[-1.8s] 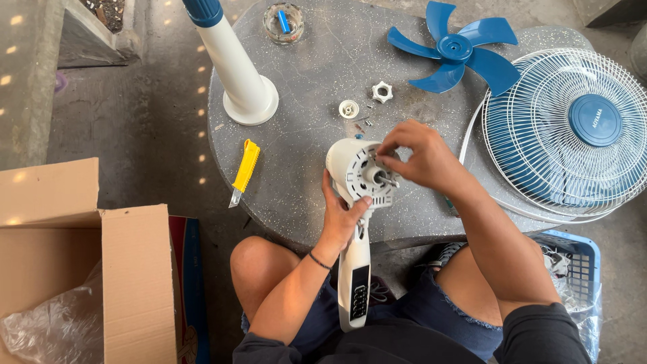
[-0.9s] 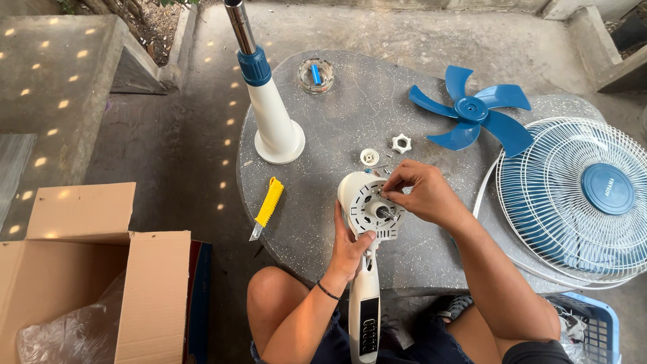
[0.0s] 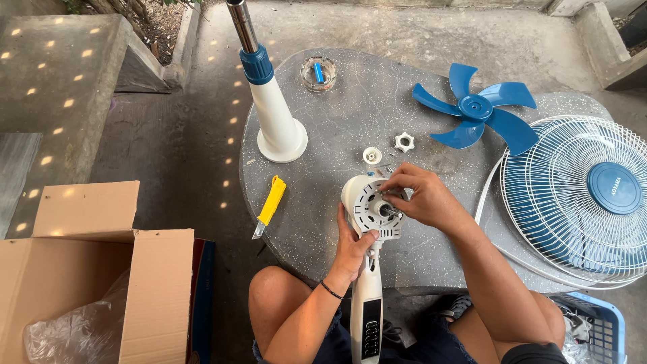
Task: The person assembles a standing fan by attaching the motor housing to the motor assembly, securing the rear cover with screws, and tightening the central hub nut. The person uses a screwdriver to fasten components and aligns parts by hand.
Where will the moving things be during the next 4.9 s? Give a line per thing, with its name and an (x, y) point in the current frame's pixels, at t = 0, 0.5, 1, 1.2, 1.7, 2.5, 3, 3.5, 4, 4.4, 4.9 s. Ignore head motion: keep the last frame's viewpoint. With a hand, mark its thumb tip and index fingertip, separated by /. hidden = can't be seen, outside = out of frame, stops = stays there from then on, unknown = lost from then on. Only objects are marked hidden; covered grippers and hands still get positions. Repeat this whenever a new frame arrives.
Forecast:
white fan motor head with control column: (369, 234) (370, 233) (373, 228) (379, 229) (427, 269) (400, 245) (403, 243) (400, 242) (398, 239) (382, 261) (377, 280)
left hand: (375, 233)/(342, 203) (370, 232)/(341, 204) (369, 221)/(343, 199) (380, 221)/(352, 201) (381, 294)/(336, 213) (371, 278)/(367, 214) (374, 277)/(365, 214) (370, 275)/(362, 210) (357, 266)/(349, 187) (373, 302)/(386, 280) (395, 292)/(393, 271)
right hand: (386, 199)/(383, 191) (410, 215)/(390, 177) (381, 264)/(401, 222) (373, 299)/(396, 255) (448, 345)/(449, 280) (469, 278)/(431, 232) (460, 269)/(426, 230) (430, 264)/(416, 222) (413, 264)/(417, 235) (384, 294)/(401, 267) (405, 311)/(412, 288)

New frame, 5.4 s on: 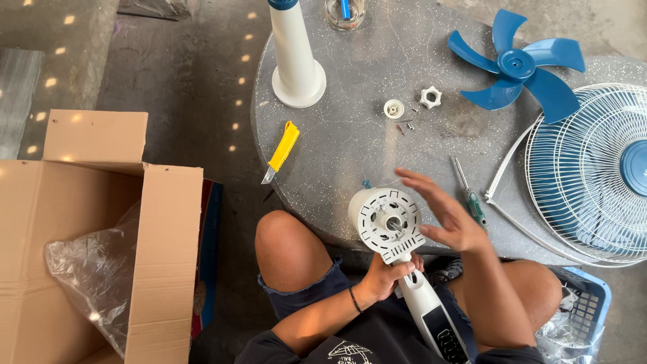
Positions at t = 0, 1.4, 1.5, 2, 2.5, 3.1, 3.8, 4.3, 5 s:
white fan motor head with control column: (398, 247) (398, 249) (400, 250) (387, 196) (384, 167) (383, 167) (383, 168) (383, 168) (381, 183)
green-handled screwdriver: (469, 194) (474, 195) (476, 198) (495, 183) (448, 154) (431, 146) (428, 146) (434, 149) (464, 211)
left hand: (410, 267)/(414, 252) (410, 262)/(416, 258) (412, 262)/(417, 256) (399, 210)/(399, 200) (395, 180)/(397, 176) (394, 181)/(398, 176) (395, 181)/(397, 176) (395, 182)/(396, 177) (396, 196)/(398, 177)
right hand: (419, 233)/(402, 182) (465, 216)/(486, 206) (475, 210)/(488, 204) (513, 206)/(517, 176) (465, 172)/(470, 149) (447, 165)/(452, 143) (442, 164)/(447, 144) (450, 164)/(457, 146) (476, 225)/(476, 210)

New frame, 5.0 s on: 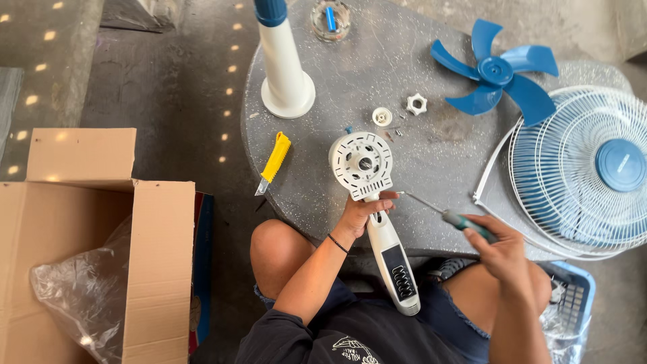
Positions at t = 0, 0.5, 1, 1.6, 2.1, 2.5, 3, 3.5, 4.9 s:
white fan motor head with control column: (370, 193) (366, 195) (364, 195) (362, 196) (363, 195) (370, 201) (376, 205) stops
green-handled screwdriver: (452, 217) (433, 227) (430, 228) (427, 231) (427, 231) (484, 228) (471, 224) (456, 215) (438, 208)
small metal screw: (402, 192) (388, 203) (387, 205) (386, 206) (385, 205) (428, 186) (402, 188) (389, 183) (392, 184)
left hand: (386, 206)/(386, 187) (384, 205)/(381, 193) (382, 205)/(379, 193) (380, 208)/(377, 195) (383, 207)/(379, 189) (391, 220)/(391, 202) (393, 230)/(393, 212) (392, 230)/(394, 211) (398, 232)/(399, 210)
right hand: (464, 231)/(463, 216) (446, 241)/(444, 227) (444, 242)/(441, 229) (439, 244)/(436, 232) (436, 248)/(440, 234) (492, 246)/(506, 230) (487, 246)/(496, 223) (475, 239)/(479, 216) (457, 230)/(455, 211)

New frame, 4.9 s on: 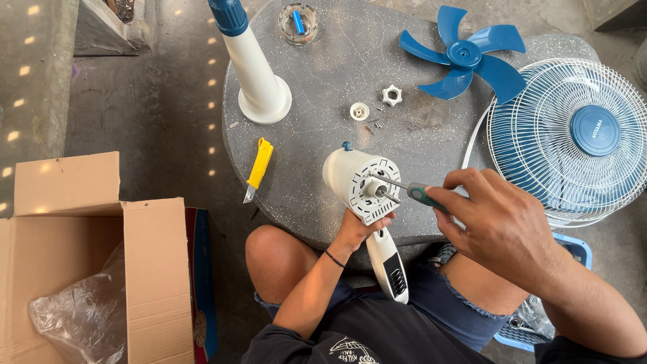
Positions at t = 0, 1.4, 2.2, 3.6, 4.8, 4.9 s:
green-handled screwdriver: (418, 192) (415, 194) (424, 187) (442, 186) (452, 189) (453, 190)
left hand: (389, 223)/(387, 201) (388, 221)/(384, 204) (391, 218)/(387, 202) (397, 221)/(393, 204) (402, 222)/(397, 208) (403, 224)/(400, 210)
right hand: (438, 212)/(433, 194) (427, 221)/(441, 203) (444, 206)/(455, 190) (455, 210)/(474, 180) (457, 219)/(482, 186) (469, 208)/(486, 190)

